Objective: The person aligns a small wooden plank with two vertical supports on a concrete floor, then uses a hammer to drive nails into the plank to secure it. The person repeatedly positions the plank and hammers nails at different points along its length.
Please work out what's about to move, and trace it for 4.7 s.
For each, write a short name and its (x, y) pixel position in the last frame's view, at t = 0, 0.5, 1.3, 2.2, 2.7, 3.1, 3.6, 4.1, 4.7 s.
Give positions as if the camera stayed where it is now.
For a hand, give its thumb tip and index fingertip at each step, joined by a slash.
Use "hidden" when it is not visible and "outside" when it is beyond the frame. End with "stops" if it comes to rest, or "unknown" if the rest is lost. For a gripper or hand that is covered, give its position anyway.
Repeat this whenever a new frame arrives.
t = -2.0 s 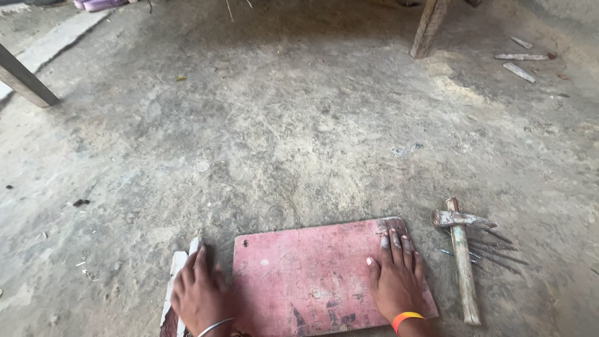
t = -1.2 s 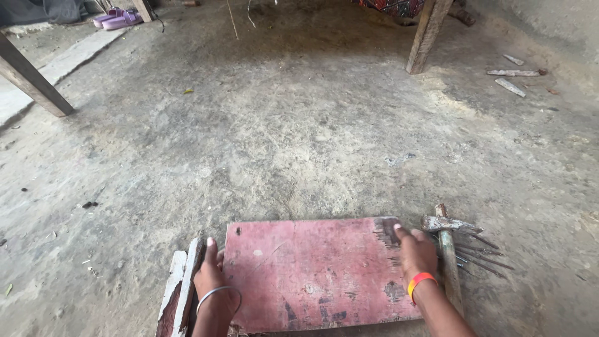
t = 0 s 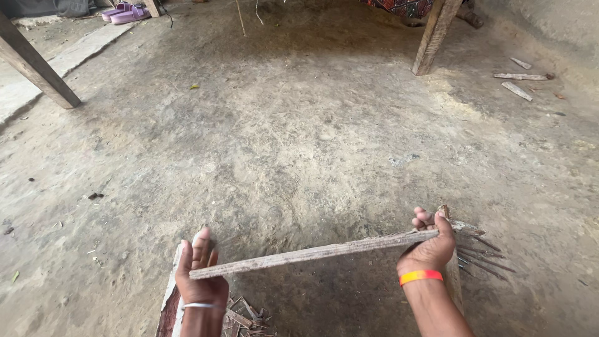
worn pink wooden plank: (314, 255) (318, 287) (325, 282) (320, 281) (318, 273) stops
left hand: (183, 244)/(205, 240) (216, 285)/(232, 289) (236, 274)/(234, 267) (223, 268)/(217, 263) (356, 294)/(342, 266) (367, 309)/(352, 271) (364, 285)/(350, 264) (373, 246)/(371, 235) (381, 243)/(372, 237)
right hand: (439, 214)/(429, 217) (418, 249)/(405, 250) (416, 279)/(415, 256) (399, 266)/(399, 257) (389, 259)/(388, 254) (385, 258)/(386, 240) (385, 259)/(394, 233) (388, 258)/(399, 236) (397, 259)/(402, 239)

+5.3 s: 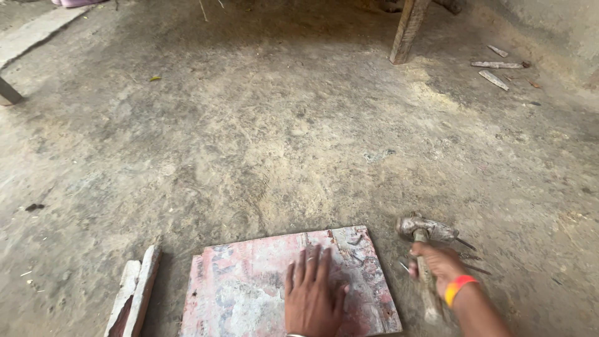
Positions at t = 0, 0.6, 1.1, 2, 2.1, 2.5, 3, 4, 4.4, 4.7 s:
wooden-handled hammer: (424, 259) (375, 252) (370, 255) (373, 259) (374, 257) (372, 261) (381, 268) (384, 276) stops
right hand: (411, 250)/(412, 255) (376, 270)/(383, 237) (370, 273)/(377, 238) (370, 274)/(377, 248) (372, 273)/(380, 242) (369, 279)/(378, 241) (376, 285)/(390, 253) (379, 288)/(389, 257) (383, 285)/(395, 256) (381, 286)/(392, 253)

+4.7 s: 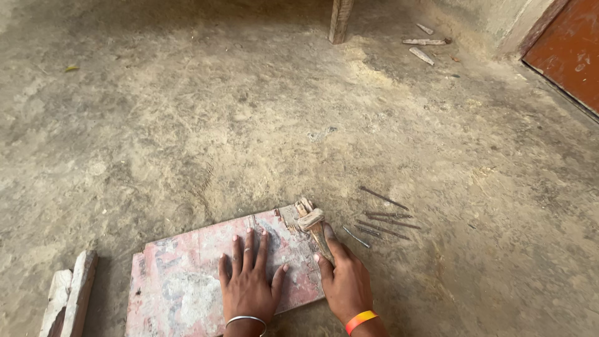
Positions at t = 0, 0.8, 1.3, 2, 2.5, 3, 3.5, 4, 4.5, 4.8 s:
wooden-handled hammer: (321, 243) (348, 242) (364, 243) stops
left hand: (284, 264)/(261, 232) (283, 266)/(262, 234) (284, 264)/(261, 232) (335, 296)/(318, 263) (334, 295)/(320, 263) (327, 287)/(321, 262) (333, 286)/(331, 258) (324, 282)/(320, 278) (296, 264)/(305, 259) (308, 284)/(310, 272)
right hand: (319, 256)/(327, 224) (338, 240)/(348, 225) (334, 252)/(330, 244) (338, 254)/(332, 249) (337, 254)/(331, 248) (338, 257)/(332, 250) (338, 256)/(332, 250) (336, 259)/(330, 251) (319, 277)/(322, 267) (323, 263)/(325, 260)

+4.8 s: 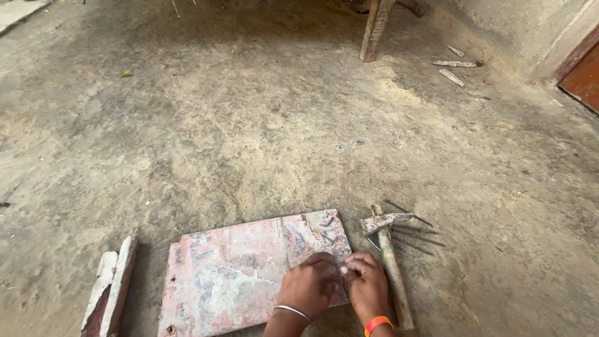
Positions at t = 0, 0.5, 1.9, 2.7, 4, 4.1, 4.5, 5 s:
bent rusty nail: hidden hidden (349, 254) (301, 256) (223, 282) (220, 287) (175, 314) (167, 336)
left hand: (330, 286)/(332, 275) (348, 311)/(332, 270) (345, 270)/(343, 268) (310, 251)/(312, 265) (236, 283)/(233, 273) (224, 289)/(225, 283) (174, 307)/(178, 304) (133, 328)/(131, 323)
right hand: (344, 269)/(346, 266) (357, 260)/(354, 257) (371, 242)/(367, 241) (350, 253)/(349, 252) (243, 285)/(240, 279) (233, 288)/(228, 282) (186, 307)/(187, 304) outside

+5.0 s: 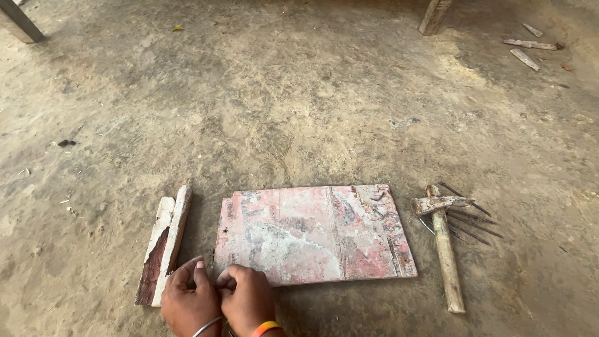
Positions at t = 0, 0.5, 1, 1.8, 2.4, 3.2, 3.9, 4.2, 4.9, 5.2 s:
bent rusty nail: (232, 277) (226, 297) (220, 317) stops
left hand: (199, 266)/(196, 261) (210, 264)/(205, 256) (256, 255)/(257, 244) (329, 244)/(330, 236) (396, 272)/(393, 248) (399, 271)/(392, 251) (389, 274)/(386, 257) (392, 274)/(389, 257) (392, 270)/(390, 265) (385, 266)/(385, 265)
right hand: (225, 288)/(220, 285) (231, 287)/(224, 280) (270, 262)/(266, 257) (343, 242)/(340, 237) (402, 237)/(397, 231) (404, 238)/(399, 231) (404, 239)/(399, 232) (404, 238)/(399, 232) (411, 257)/(397, 249) (407, 261)/(397, 250)

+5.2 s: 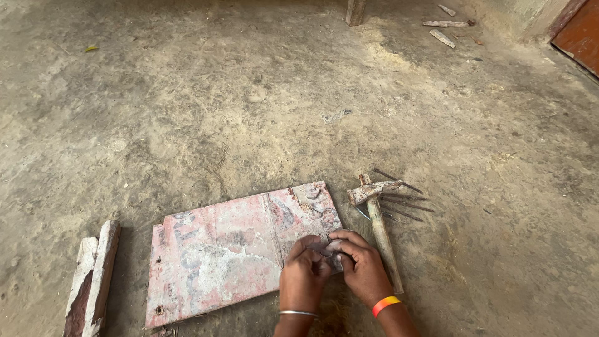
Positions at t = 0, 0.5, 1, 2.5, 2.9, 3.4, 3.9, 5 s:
rusty nail: hidden hidden hidden hidden (299, 244) (294, 238) (176, 294) outside
left hand: (323, 267)/(323, 266) (319, 257)/(316, 258) (340, 282)/(323, 259) (309, 251)/(310, 252) (305, 243)/(305, 243) (291, 236)/(292, 239) (167, 266)/(170, 277) (261, 270)/(259, 261)
right hand: (342, 258)/(331, 249) (330, 258)/(328, 251) (342, 231)/(340, 231) (333, 240)/(334, 240) (331, 243)/(332, 240) (301, 234)/(300, 228) (196, 290)/(190, 292) (300, 236)/(293, 229)

